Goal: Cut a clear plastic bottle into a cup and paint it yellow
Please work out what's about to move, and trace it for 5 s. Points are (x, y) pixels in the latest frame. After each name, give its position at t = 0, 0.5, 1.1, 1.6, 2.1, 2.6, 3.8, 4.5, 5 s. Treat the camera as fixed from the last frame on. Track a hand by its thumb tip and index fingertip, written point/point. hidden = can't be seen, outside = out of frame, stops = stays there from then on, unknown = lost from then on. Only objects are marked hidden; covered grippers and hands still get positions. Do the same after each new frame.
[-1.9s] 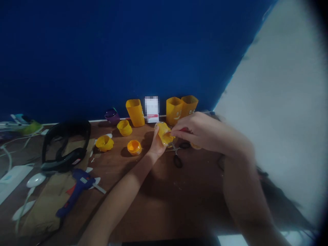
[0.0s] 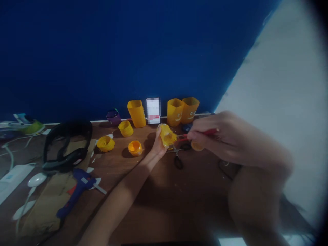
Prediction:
red paintbrush: (197, 135) (198, 137) (191, 138) (193, 134) (201, 128) hidden (190, 132) (198, 133) (199, 135)
right hand: (190, 140)/(202, 146) (191, 141)/(200, 149) (188, 141)/(191, 150) (186, 135)/(194, 145) (196, 129)/(200, 138) unknown

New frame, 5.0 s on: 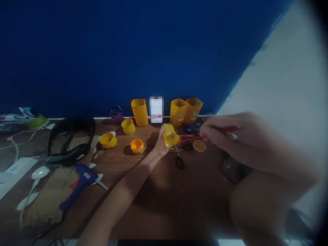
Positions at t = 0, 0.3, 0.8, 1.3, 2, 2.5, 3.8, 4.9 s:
red paintbrush: (208, 134) (198, 133) (198, 132) (198, 133) (207, 138) (204, 136) (191, 139) (198, 132)
right hand: (203, 131)/(216, 143) (194, 135)/(202, 143) (195, 132)/(208, 142) (195, 133)/(208, 143) (199, 138)/(213, 149) (199, 137)/(203, 146) (185, 141)/(197, 149) (194, 135)/(201, 144)

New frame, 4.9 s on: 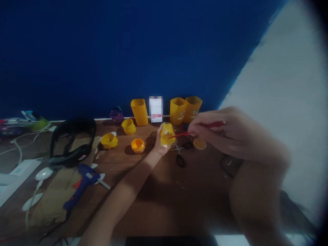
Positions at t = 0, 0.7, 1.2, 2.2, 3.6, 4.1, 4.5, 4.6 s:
red paintbrush: (197, 129) (196, 133) (185, 132) (190, 132) (183, 133) (183, 135) (196, 137) hidden
right hand: (193, 133)/(200, 142) (191, 135)/(200, 145) (183, 134)/(188, 142) (185, 136)/(188, 144) (179, 137)/(185, 145) (179, 138)/(182, 147) (192, 140)/(191, 148) unknown

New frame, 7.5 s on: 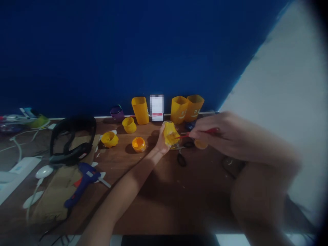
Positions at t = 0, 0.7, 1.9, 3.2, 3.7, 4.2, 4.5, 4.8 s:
red paintbrush: (198, 134) (199, 135) (183, 132) hidden (198, 134) (182, 130) (182, 130) (195, 129)
right hand: (192, 135)/(197, 144) (193, 138)/(195, 145) (177, 133)/(183, 143) unknown

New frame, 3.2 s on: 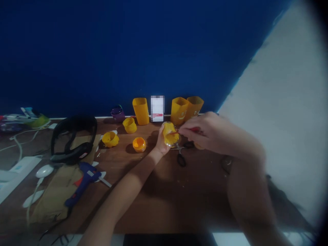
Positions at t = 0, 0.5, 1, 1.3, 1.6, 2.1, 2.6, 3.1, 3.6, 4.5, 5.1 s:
red paintbrush: hidden (197, 134) (182, 130) (182, 130) (194, 129) (185, 130) (187, 129) (196, 130) (190, 130) (197, 122) (184, 128)

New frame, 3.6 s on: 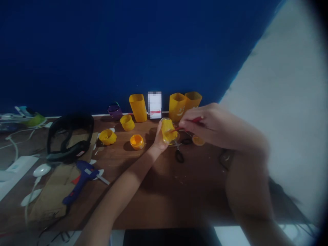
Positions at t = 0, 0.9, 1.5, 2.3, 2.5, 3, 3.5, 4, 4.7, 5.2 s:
red paintbrush: (186, 124) (193, 115) (181, 123) (189, 122) (180, 122) (187, 123) (197, 123) (198, 122) (192, 122) (178, 122)
right hand: (182, 125)/(193, 134) (186, 114)/(196, 126) (175, 124)/(180, 133) (182, 122)/(194, 132) (174, 124)/(184, 133) (181, 124)/(190, 134) (190, 123)/(200, 135) (191, 121)/(213, 133) (185, 123)/(202, 132) (174, 121)/(185, 130)

